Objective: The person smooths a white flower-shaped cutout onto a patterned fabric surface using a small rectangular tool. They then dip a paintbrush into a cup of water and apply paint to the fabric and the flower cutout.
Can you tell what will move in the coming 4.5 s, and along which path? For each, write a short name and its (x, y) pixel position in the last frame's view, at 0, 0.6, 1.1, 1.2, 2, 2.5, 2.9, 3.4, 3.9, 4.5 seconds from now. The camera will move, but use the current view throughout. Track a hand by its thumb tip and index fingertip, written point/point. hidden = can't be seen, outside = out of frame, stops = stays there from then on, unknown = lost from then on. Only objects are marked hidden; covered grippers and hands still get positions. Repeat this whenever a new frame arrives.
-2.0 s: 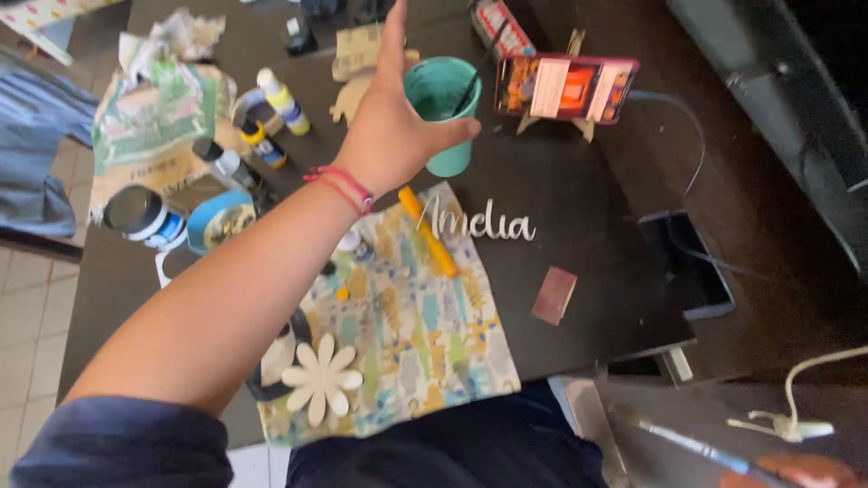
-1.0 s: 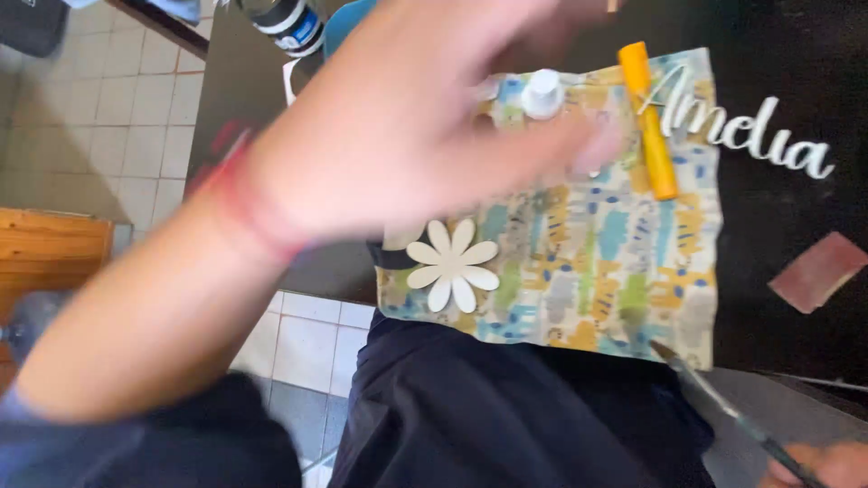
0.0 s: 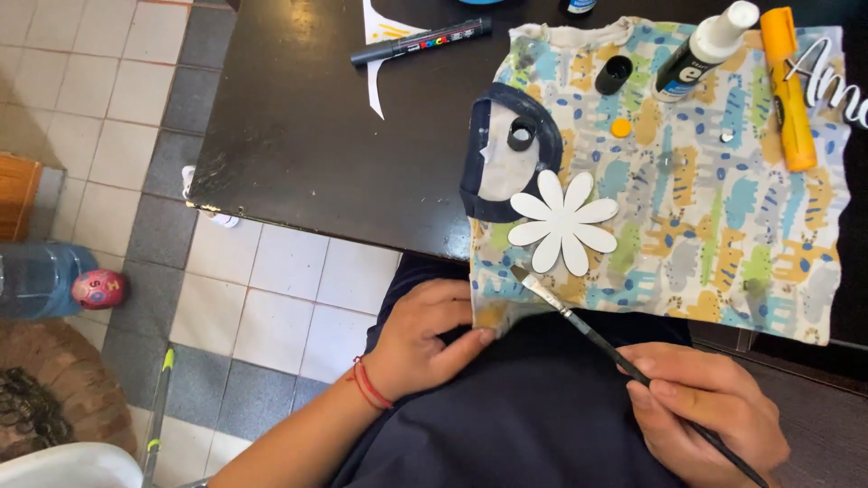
black-handled flat paintbrush: (627, 366) (597, 368) (633, 367) (631, 361) (636, 353) (646, 347) (636, 360) (665, 365) (686, 383) (697, 373)
left hand: (489, 327)/(493, 317) (490, 329)/(482, 305) (506, 304)/(520, 317) (500, 300)/(520, 317) (505, 300)/(511, 304) (504, 304)/(518, 305) (500, 343)/(509, 288) (494, 361)/(521, 320) (493, 323)/(488, 337) (526, 343)/(531, 305)
right hand: (625, 387)/(657, 387) (594, 385)/(605, 380) (621, 377)/(638, 372) (622, 376)/(644, 372) (632, 368)/(647, 360) (663, 366)/(680, 357) (659, 379)/(671, 365) (688, 381)/(708, 373) (709, 401)/(728, 391) (765, 405)/(719, 378)

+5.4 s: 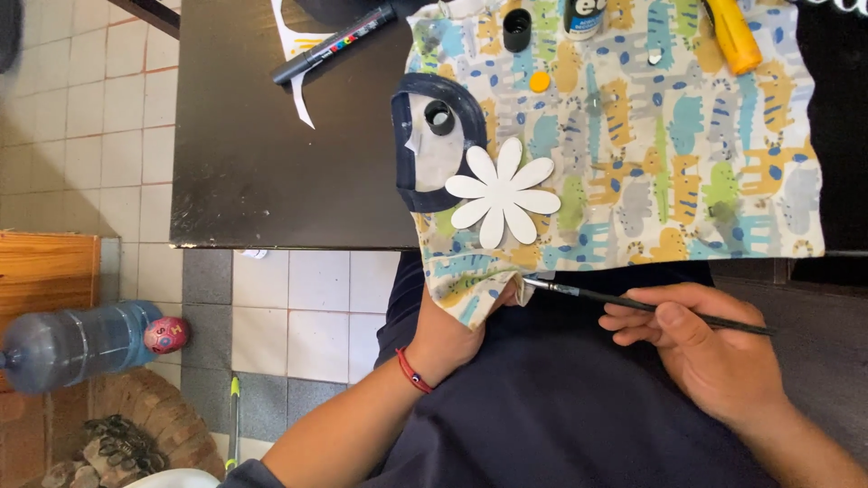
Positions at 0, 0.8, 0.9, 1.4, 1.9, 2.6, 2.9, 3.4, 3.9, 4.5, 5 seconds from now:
black-handled flat paintbrush: (640, 306) (641, 312) (642, 310) (662, 304) (647, 321) outside (849, 342) (806, 281) (817, 283) outside outside
patterned baby shirt cloth: (604, 133) (613, 133) (614, 132) (598, 131) (604, 130) (599, 130) (605, 125) (602, 123) (598, 121) (614, 118) (614, 118)
white flower cutout: (503, 194) (503, 194) (503, 194) (503, 194) (503, 194) (503, 194) (508, 194) (505, 198) (494, 134) (611, 160) (611, 160)
left hand: (516, 298)/(511, 270) (499, 281)/(494, 252) (498, 277)/(495, 248) (494, 276)/(488, 249) (506, 299)/(509, 271) (422, 331)/(444, 314) (514, 264)/(506, 171) (533, 243)/(535, 128) (497, 115)/(503, 121) (606, 217)/(602, 193) (409, 66)/(429, 52)
right hand: (662, 311)/(634, 296) (658, 319)/(633, 302) (664, 313)/(636, 299) (715, 296)/(679, 298) (677, 310)/(643, 308) outside outside/(857, 233) (764, 281)/(779, 223) (759, 277)/(777, 217) outside/(859, 277) outside

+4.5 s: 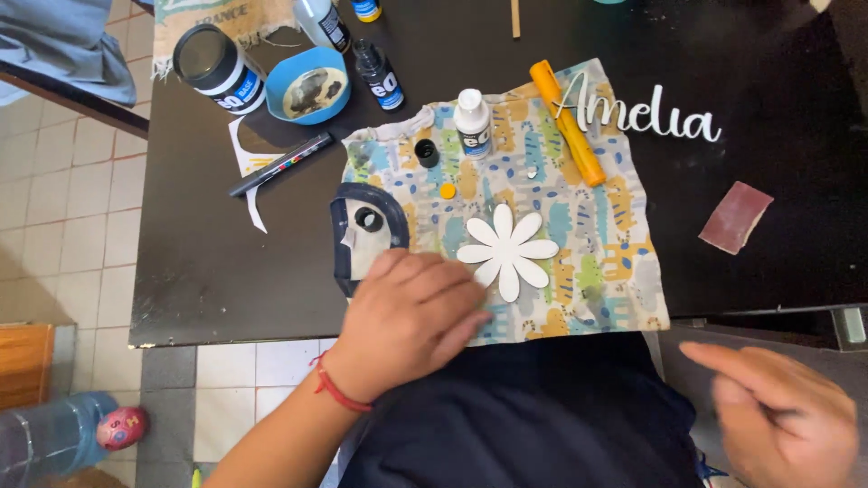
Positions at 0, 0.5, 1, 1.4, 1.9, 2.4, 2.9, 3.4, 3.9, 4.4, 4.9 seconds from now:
black-handled flat paintbrush: (676, 268) (678, 175) (600, 45) (594, 49) (656, 175) (713, 290) (642, 363) (595, 370) (567, 377) (556, 380) (573, 378)
black bottle cap with white paint: (368, 218) (368, 218) (368, 218) (368, 218) (368, 218) (403, 230) (459, 236) (456, 248) (459, 255) (463, 261) (467, 264)
left hand: (485, 313)/(482, 294) (323, 207)/(343, 191) (379, 158)/(396, 126) (376, 168)/(395, 134) (309, 229)/(327, 182) (386, 243)/(404, 213) (458, 246)/(464, 217) (450, 260)/(464, 228) (454, 268)/(467, 234) (459, 271)/(470, 238) (463, 268)/(473, 241)
right hand: (717, 370)/(692, 349) (712, 193)/(651, 147) (624, 69)/(588, 38) (623, 63)/(588, 37) unknown

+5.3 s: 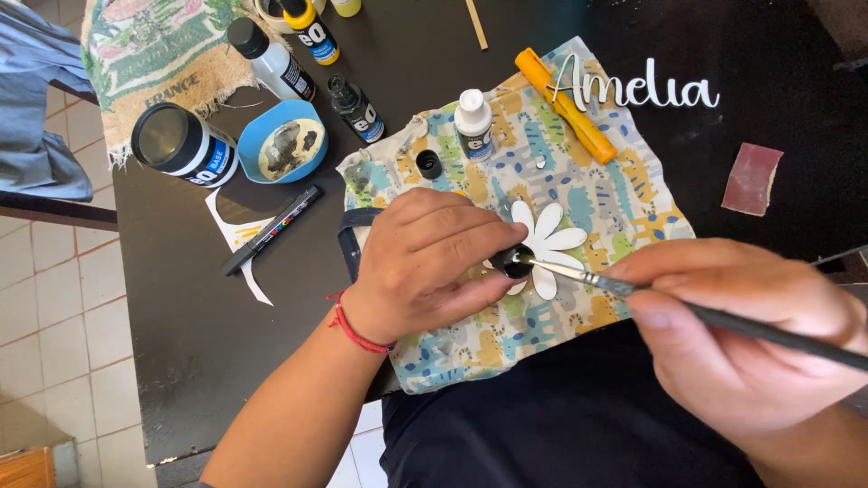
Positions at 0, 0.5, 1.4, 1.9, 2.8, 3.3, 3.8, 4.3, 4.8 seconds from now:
black-handled flat paintbrush: (698, 312) (746, 242) (665, 239) (658, 237) (635, 215) (631, 166) (606, 149) (607, 141) (606, 141)
black bottle cap with white paint: (513, 260) (459, 231) (435, 236) stops
left hand: (515, 269)/(518, 233) (461, 250)/(475, 215) (507, 330)/(507, 314) (526, 331)/(518, 284) (507, 299)/(509, 288) (494, 293)/(493, 303) stops
right hand: (631, 292)/(654, 283) (720, 233)/(735, 229) (565, 226)/(578, 221) (571, 239)/(576, 235) (561, 224)/(565, 219) (583, 204)/(584, 175) (557, 198)/(565, 168) (558, 180)/(574, 158) (564, 170)/(588, 149)

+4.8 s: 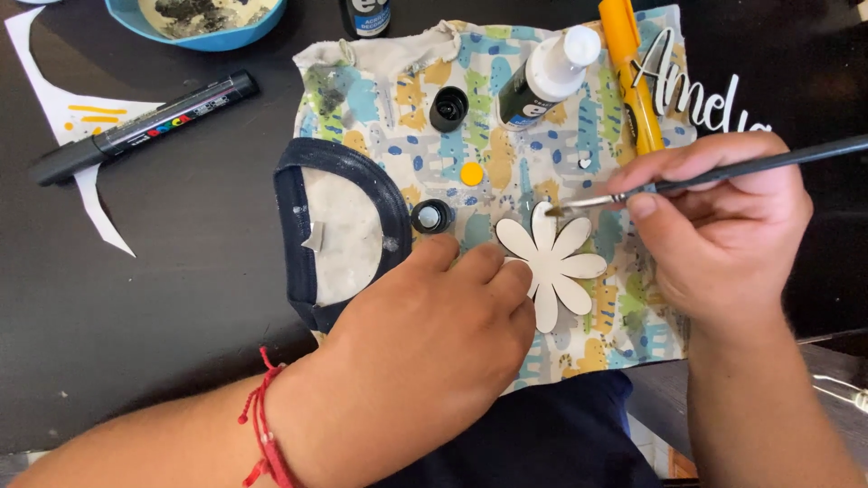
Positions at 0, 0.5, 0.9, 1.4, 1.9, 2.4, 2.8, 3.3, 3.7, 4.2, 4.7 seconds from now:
black-handled flat paintbrush: (712, 176) (708, 178) (720, 173) (722, 170) (725, 174) (715, 179) (731, 178) (762, 170) (847, 158) (769, 178) (755, 189)
left hand: (507, 327)/(494, 326) (508, 327)/(494, 329) (522, 316)/(482, 287) (511, 305)/(475, 291) (515, 305)/(477, 289) (511, 296)/(477, 292) (471, 284)/(471, 290) (502, 301)/(476, 288) (514, 309)/(502, 221) (507, 310)/(481, 276) (507, 309)/(480, 278)
right hand: (633, 188)/(681, 175) (634, 191)/(686, 174) (627, 198)/(674, 179) (630, 183)/(679, 170) (639, 186)/(693, 168) (624, 189)/(668, 180) (641, 190)/(693, 173) (680, 188)/(739, 165) (726, 188)/(743, 171) (645, 209)/(672, 189) (638, 213)/(664, 199)

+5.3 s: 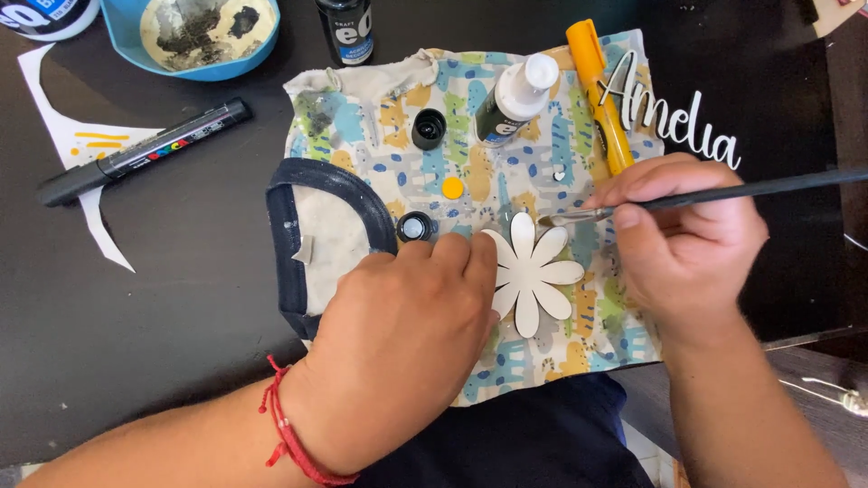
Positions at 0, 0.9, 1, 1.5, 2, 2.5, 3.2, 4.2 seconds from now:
black-handled flat paintbrush: (705, 195) (701, 190) (691, 196) (693, 189) (689, 191) (677, 205) (685, 200) (697, 214)
left hand: (484, 304)/(465, 279) (470, 290)/(467, 272) (464, 289)/(466, 269) (456, 288)/(463, 278) (455, 286)/(463, 282) (464, 284)/(463, 278) (465, 285)/(462, 286) (458, 285)/(464, 284)
right hand: (616, 203)/(638, 196) (628, 191)/(654, 184) (607, 210)/(631, 198) (616, 190)/(640, 183) (617, 190)/(642, 184) (593, 217)/(610, 210) (618, 202)/(640, 196) (604, 213)/(623, 214)

